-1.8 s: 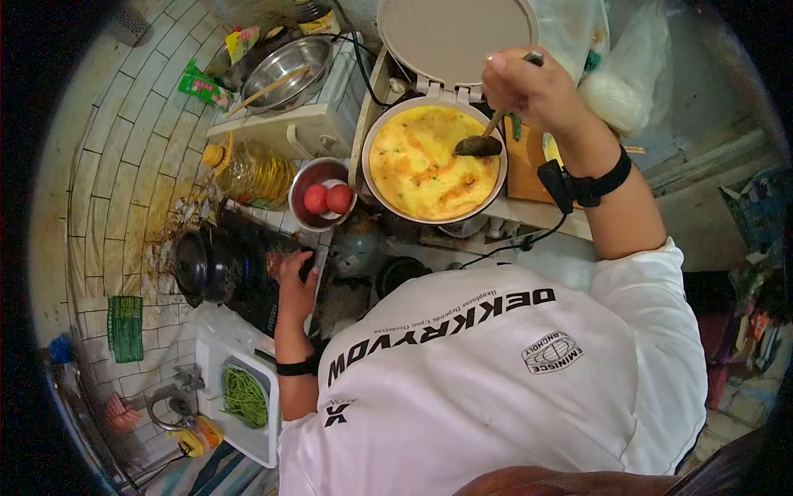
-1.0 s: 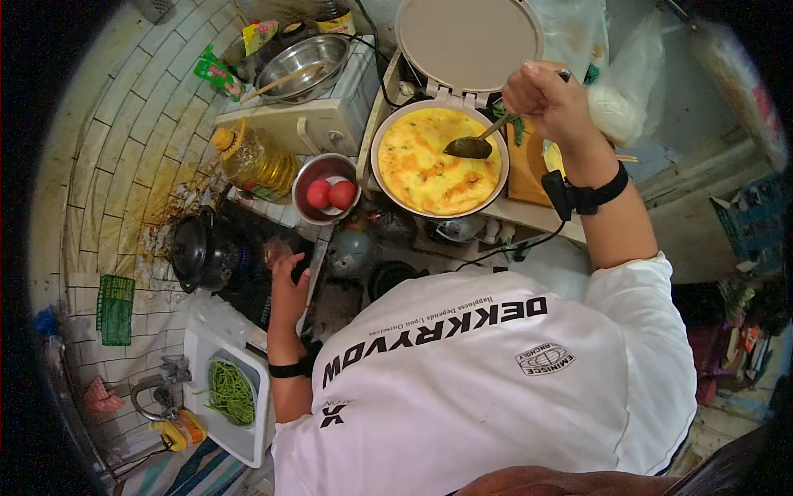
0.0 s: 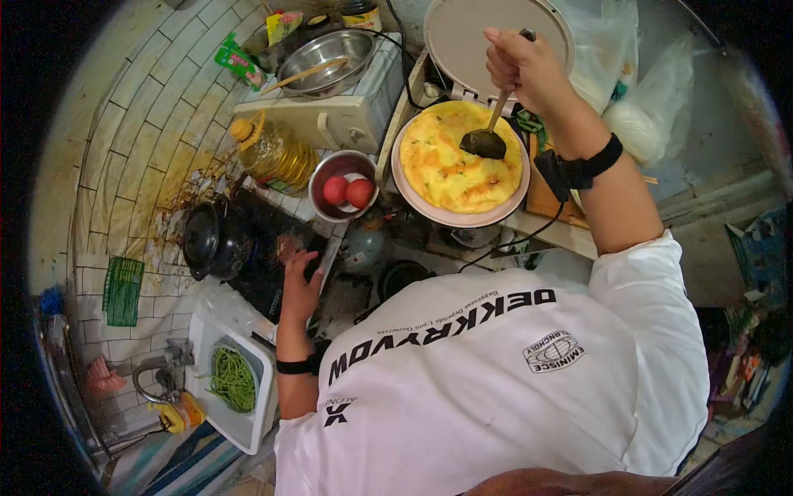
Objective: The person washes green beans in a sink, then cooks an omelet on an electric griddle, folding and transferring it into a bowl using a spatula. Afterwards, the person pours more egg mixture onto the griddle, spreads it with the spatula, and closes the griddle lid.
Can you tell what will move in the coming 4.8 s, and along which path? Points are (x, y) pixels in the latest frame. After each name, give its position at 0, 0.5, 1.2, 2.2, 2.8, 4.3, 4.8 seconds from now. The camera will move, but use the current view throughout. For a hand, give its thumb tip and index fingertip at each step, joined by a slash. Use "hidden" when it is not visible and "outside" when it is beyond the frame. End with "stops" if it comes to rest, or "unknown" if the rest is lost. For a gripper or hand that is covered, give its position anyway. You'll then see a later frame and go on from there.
metal spatula: (496, 115) (473, 115) (458, 111) (433, 108) (441, 98) (408, 105) (401, 102)
left hand: (318, 268)/(314, 251) (309, 272)/(304, 255) (311, 272)/(306, 256) (309, 275)/(302, 258) (312, 267)/(305, 250) (307, 278)/(301, 263) (312, 274)/(305, 257)
right hand: (493, 26)/(520, 61) (472, 30)/(505, 65) (461, 31)/(493, 64) (433, 11)/(462, 53) outside/(470, 39) (397, 13)/(426, 48) (372, 16)/(404, 43)

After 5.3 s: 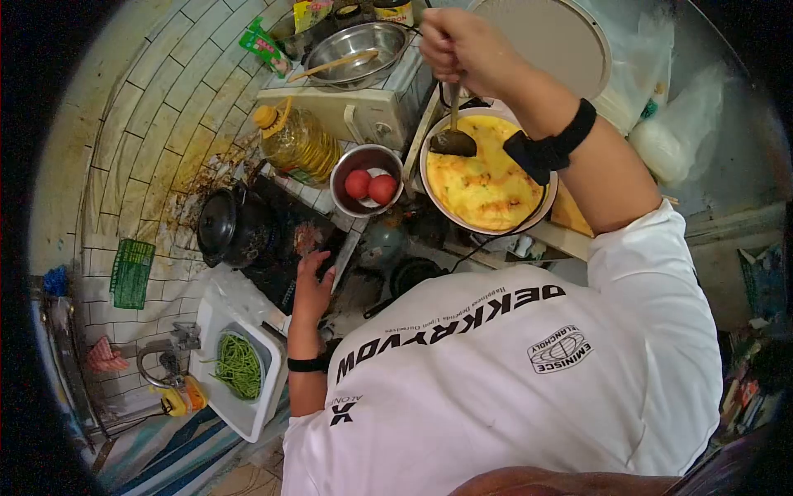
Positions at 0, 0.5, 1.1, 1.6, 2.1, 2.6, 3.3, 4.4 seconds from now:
metal spatula: (454, 114) (502, 122) (446, 113) (478, 108) (574, 171) (578, 167) (568, 165) (575, 187)
left hand: (332, 268)/(327, 252) (331, 270)/(326, 254) (327, 270)/(322, 254) (326, 267)/(321, 250) (341, 255)/(339, 238) (356, 244)/(356, 226) (349, 250)/(347, 232) (353, 256)/(353, 237)
right hand: (425, 13)/(448, 43) (558, 28)/(567, 70) (396, 21)/(431, 54) (499, 10)/(504, 46) (683, 141)/(661, 176) (638, 100)/(632, 139) (656, 94)/(647, 125) (628, 97)/(616, 139)

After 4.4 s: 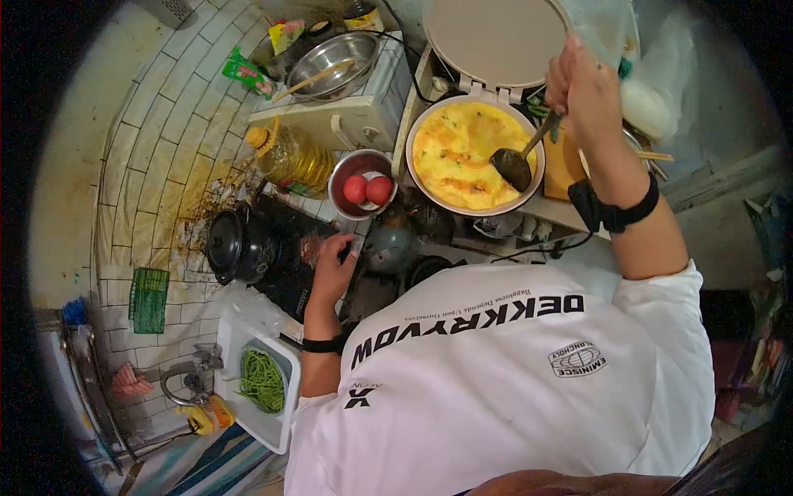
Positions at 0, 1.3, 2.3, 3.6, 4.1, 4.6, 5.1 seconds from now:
metal spatula: (538, 136) (488, 99) (412, 87) (531, 173) (558, 146) (547, 147) (524, 164)
left hand: (354, 252)/(350, 234) (346, 258)/(341, 243) (338, 279)/(330, 264) (365, 240)/(364, 225) (365, 248)/(362, 233) (354, 261)/(351, 247) (199, 241)/(195, 239)
right hand: (565, 38)/(567, 82) (498, 2)/(511, 40) (357, 9)/(386, 33) (587, 216)/(583, 190) (596, 204)/(595, 188) (585, 196)/(584, 180) (564, 215)/(566, 187)

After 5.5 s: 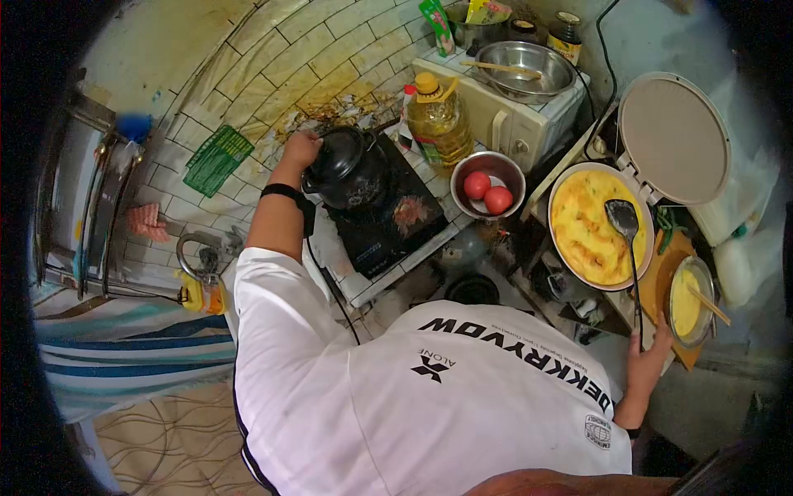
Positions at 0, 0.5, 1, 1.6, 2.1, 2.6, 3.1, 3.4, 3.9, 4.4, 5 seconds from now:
metal spatula: (634, 270) (634, 270) (634, 270) (634, 270) (637, 278) (646, 282) (662, 278) (670, 288) (680, 290) (675, 286) (685, 299)
left hand: (321, 140)/(314, 135) (327, 148)/(318, 139) (322, 143)/(312, 136) (318, 140)/(314, 132) (413, 214)/(418, 207) (439, 224)/(446, 215) (421, 233)/(427, 225) (420, 236)/(426, 228) (436, 235)/(442, 227) (461, 234)/(468, 227) (464, 240)/(470, 232)
right hand: (640, 330)/(663, 311) (666, 352)/(675, 340) (670, 358)/(675, 347) (668, 354)/(676, 341) (636, 326)/(651, 303) (646, 323)/(653, 314) (664, 322)/(667, 320) (674, 325)/(670, 327) (692, 329)/(687, 328) (685, 327)/(677, 320) (701, 329)/(695, 333)

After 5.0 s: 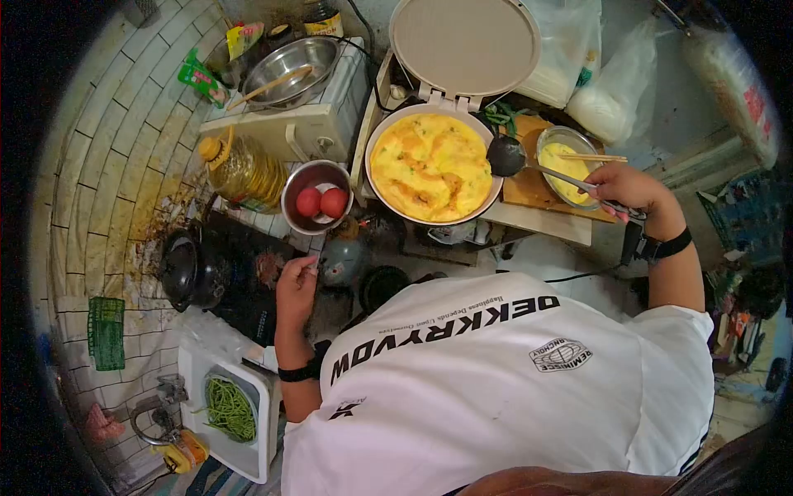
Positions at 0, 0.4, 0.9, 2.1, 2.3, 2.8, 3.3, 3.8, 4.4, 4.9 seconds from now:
metal spatula: (556, 175) (552, 195) (550, 190) (550, 229) (546, 203) (540, 193) (537, 214) (472, 180) (479, 162) (471, 123)
yellow omelet: (431, 167) (427, 165) (425, 168) (425, 170) (423, 170) (423, 169) (430, 164) (403, 156) stops
left hand: (313, 267)/(314, 256) (313, 270)/(315, 260) (313, 271)/(315, 261) (317, 276)/(321, 266) (317, 283)/(320, 273) (311, 288)/(313, 278) (317, 274)/(319, 262) (321, 268)/(323, 257) (306, 281)/(308, 271) (295, 292)/(296, 281)
right hand: (593, 190)/(590, 196) (590, 216)/(577, 213) (587, 206)/(571, 190) (593, 252)/(576, 235) (586, 237)/(573, 215) (573, 219)/(560, 201) (568, 239)/(551, 220) (508, 212)/(491, 190) (546, 175)/(516, 155) (509, 93)/(500, 68)

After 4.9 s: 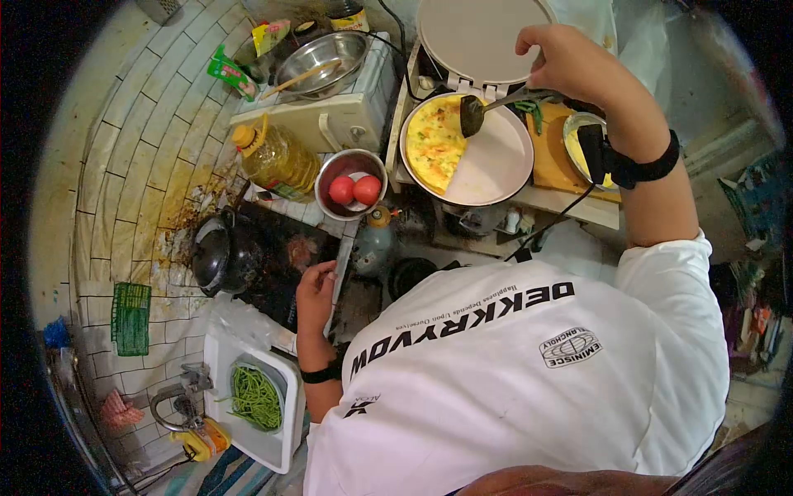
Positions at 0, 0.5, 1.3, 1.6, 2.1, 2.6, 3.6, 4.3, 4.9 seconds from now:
metal spatula: (502, 102) (484, 81) (480, 85) (481, 88) (486, 84) (486, 83) (462, 91) (438, 80) (458, 81)
yellow omelet: (435, 143) (437, 139) (452, 131) (455, 130) (458, 125) (453, 125) (456, 143) (449, 141) (457, 142)
left hand: (331, 272)/(332, 261) (332, 272)/(332, 262) (338, 273)/(337, 263) (337, 272)/(337, 262) (341, 264)/(341, 255) (345, 260)/(347, 252) (330, 291)/(328, 282) stops
right hand: (536, 71)/(525, 50) outside/(522, 30) outside/(493, 46) outside/(509, 45) outside/(514, 50) (512, 1)/(520, 38) (478, 5)/(489, 48) outside/(428, 17) outside/(472, 17)

